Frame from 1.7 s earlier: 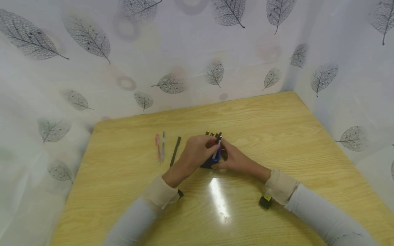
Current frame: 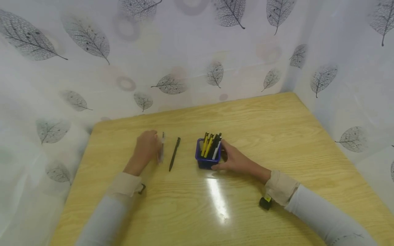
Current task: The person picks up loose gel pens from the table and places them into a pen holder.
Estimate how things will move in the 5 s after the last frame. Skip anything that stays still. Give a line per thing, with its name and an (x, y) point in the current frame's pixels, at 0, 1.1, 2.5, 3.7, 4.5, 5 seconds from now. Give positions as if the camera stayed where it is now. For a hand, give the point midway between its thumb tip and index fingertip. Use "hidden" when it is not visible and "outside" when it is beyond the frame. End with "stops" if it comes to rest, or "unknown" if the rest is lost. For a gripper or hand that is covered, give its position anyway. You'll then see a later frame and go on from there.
red gel pen: hidden (157, 141) (186, 119) (215, 145) (219, 146) (218, 146)
left hand: (156, 138) (156, 143) (188, 120) (217, 144) (219, 147) (215, 144)

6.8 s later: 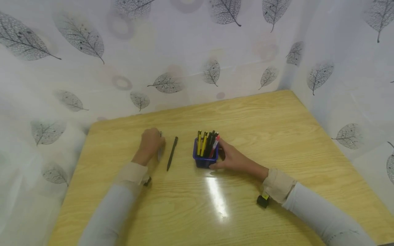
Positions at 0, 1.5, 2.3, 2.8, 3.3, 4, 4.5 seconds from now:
clear gel pen: (160, 146) (177, 120) (201, 128) (214, 140) (216, 143) stops
left hand: (158, 142) (179, 119) (204, 124) (214, 139) (217, 145) (215, 147) (211, 142)

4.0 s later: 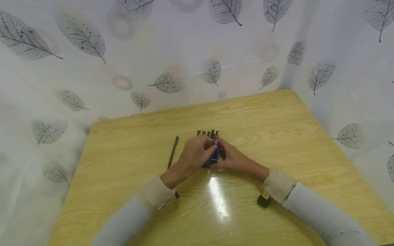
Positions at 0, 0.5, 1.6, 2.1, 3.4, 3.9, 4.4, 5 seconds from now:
black gel pen: (173, 152) (173, 152) (173, 153) (170, 153) (180, 122) (197, 127) (211, 140) (214, 144)
left hand: (216, 146) (212, 142) (171, 144) (171, 146) (184, 114) (200, 120) (213, 137) (216, 147)

